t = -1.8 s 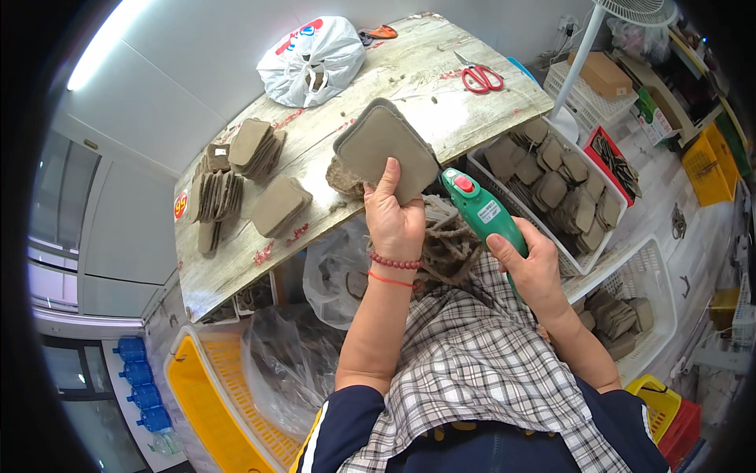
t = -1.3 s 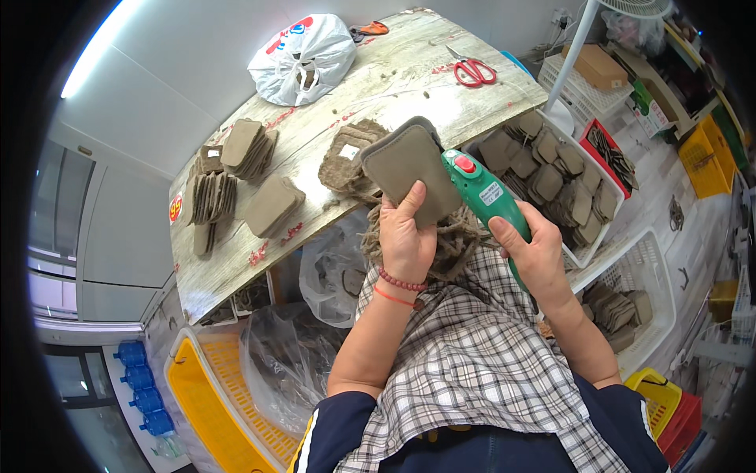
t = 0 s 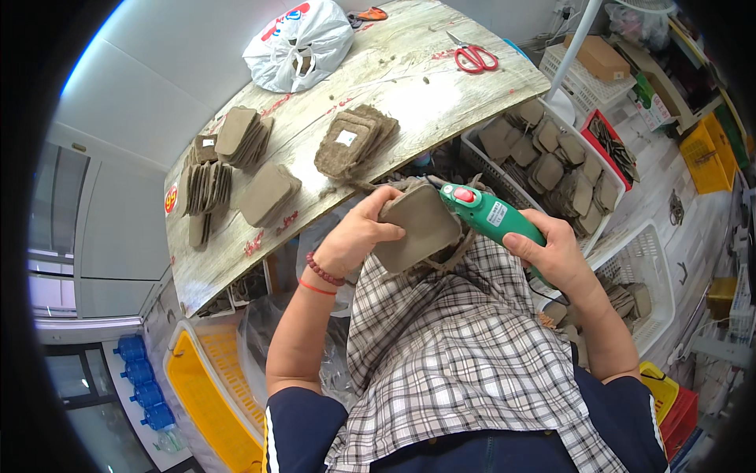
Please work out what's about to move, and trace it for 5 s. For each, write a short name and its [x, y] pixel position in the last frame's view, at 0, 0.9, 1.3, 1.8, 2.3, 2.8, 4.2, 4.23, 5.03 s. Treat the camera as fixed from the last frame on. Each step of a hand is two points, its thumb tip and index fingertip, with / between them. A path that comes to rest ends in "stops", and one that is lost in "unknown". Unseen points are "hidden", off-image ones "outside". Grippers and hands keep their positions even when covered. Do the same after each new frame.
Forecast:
green electric scissors: [494, 218] [474, 240] [452, 219] [492, 209] [486, 202] [479, 200] [508, 218] [506, 218] [487, 227]
brown fabric pad: [416, 225] [402, 248] [367, 241] [256, 191] stops
brown fabric pad: [343, 144] [343, 144] [343, 144] [343, 144] [331, 119] [365, 132] [418, 203] [420, 204] [378, 229]
left hand: [404, 232]/[410, 202] [404, 237]/[398, 225] [344, 220]/[345, 195] [336, 157]/[312, 133] [324, 145]/[323, 128] [373, 142]/[354, 130] [409, 215]/[415, 182] [411, 218]/[417, 185] [373, 212]/[368, 202]
right hand: [506, 239]/[506, 229] [487, 260]/[488, 246] [466, 238]/[467, 232] [502, 223]/[499, 224] [494, 221]/[493, 218] [486, 224]/[487, 214] [518, 244]/[522, 217] [516, 244]/[520, 217] [500, 246]/[500, 237]

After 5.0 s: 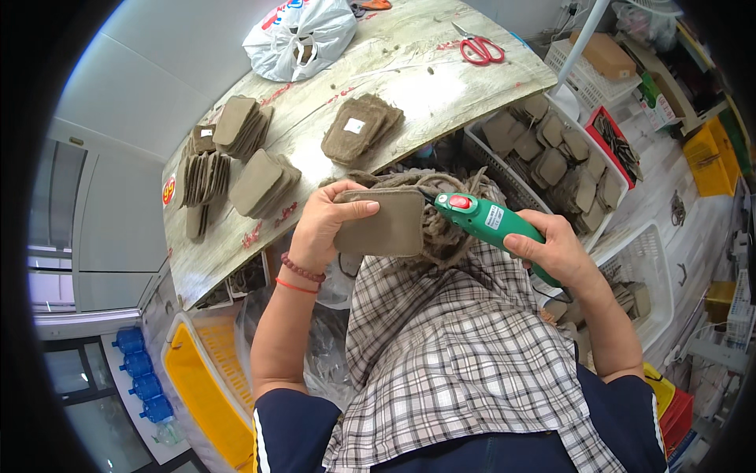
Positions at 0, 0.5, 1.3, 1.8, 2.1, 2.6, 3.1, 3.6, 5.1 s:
green electric scissors: [491, 221] [479, 232] [450, 227] [455, 199] [499, 196] [497, 199] [476, 187] [493, 182] [493, 205]
brown fabric pad: [380, 221] [395, 241] [380, 241] [296, 189] [251, 177] stops
brown fabric pad: [352, 130] [352, 130] [352, 130] [352, 130] [352, 130] [360, 120] [350, 115] [396, 127] [411, 212]
left hand: [375, 204]/[369, 193] [398, 227]/[393, 214] [378, 225]/[377, 214] [283, 170]/[286, 159] [244, 172]/[223, 156] [345, 139]/[344, 118] [356, 126]/[344, 116] [405, 143]/[391, 125] [402, 219]/[408, 197]
right hand: [505, 241]/[504, 232] [495, 254]/[495, 233] [464, 249]/[465, 235] [467, 218]/[467, 209] [509, 213]/[506, 211] [506, 218]/[505, 216] [483, 210]/[486, 200] [498, 207]/[499, 195] [506, 226]/[504, 220]

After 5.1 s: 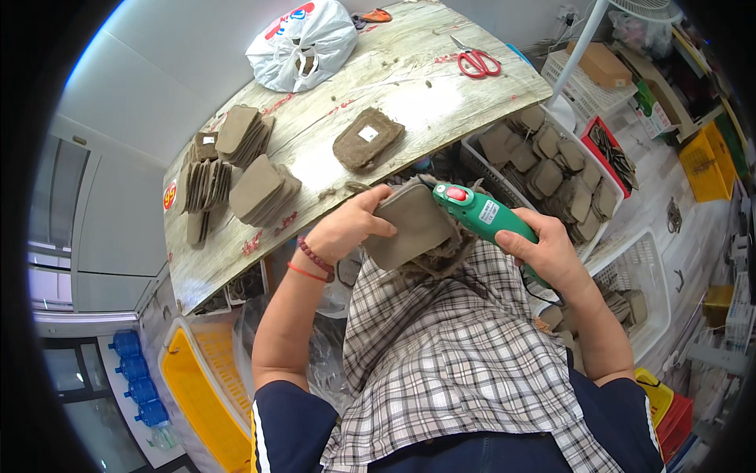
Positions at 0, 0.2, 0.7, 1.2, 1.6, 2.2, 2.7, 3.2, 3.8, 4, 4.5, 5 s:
green electric scissors: [487, 216] [488, 218] [478, 231] [448, 224] [461, 212] [457, 215] [496, 190] [506, 203] [486, 196] [476, 192] [489, 196] [501, 182]
brown fabric pad: [408, 223] [383, 218] [378, 232] [401, 256] [338, 194] [359, 202] [241, 185] stops
brown fabric pad: [366, 138] [366, 138] [366, 138] [366, 138] [366, 138] [366, 138] [366, 138] [369, 134] [334, 110] [348, 119] [387, 128] [423, 162]
left hand: [399, 230]/[405, 209] [372, 214]/[368, 199] [373, 217]/[374, 206] [404, 240]/[405, 220] [317, 197]/[315, 190] [341, 201]/[336, 193] [227, 182]/[223, 174] [370, 156]/[357, 135] [344, 126]/[341, 116] [353, 132]/[344, 122] [393, 144]/[384, 130] [428, 179]/[426, 163]
right hand: [499, 236]/[498, 231] [500, 238]/[498, 235] [491, 252]/[491, 236] [465, 245]/[465, 227] [471, 230]/[473, 226] [469, 238]/[471, 225] [503, 209]/[501, 208] [514, 219]/[512, 222] [493, 214]/[493, 211] [483, 215]/[486, 208] [495, 219]/[495, 210] [506, 204]/[504, 200]

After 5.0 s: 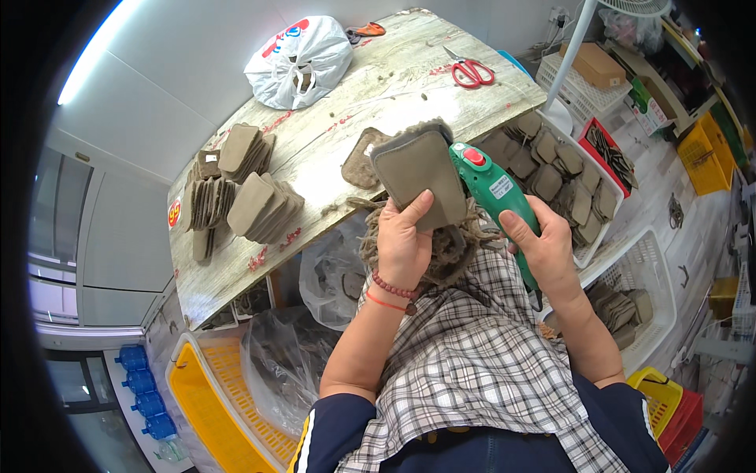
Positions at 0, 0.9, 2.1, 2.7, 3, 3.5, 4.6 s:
green electric scissors: [496, 192] [494, 223] [471, 241] [481, 209] [510, 213] [495, 205] [484, 195]
brown fabric pad: [419, 176] [420, 219] [397, 250] [241, 200] [241, 207] stops
brown fabric pad: [364, 158] [364, 158] [364, 158] [364, 158] [364, 158] [351, 135] [401, 160]
left hand: [426, 192]/[423, 176] [413, 229]/[419, 206] [393, 231]/[393, 223] [223, 194]/[224, 188] [280, 174]/[270, 157] [346, 161]/[347, 141] [409, 173]/[405, 158]
right hand: [502, 213]/[501, 209] [502, 246]/[509, 225] [485, 262]/[486, 250] [494, 225]/[491, 224] [520, 226]/[518, 228] [505, 221]/[501, 222] [487, 217]/[490, 209]

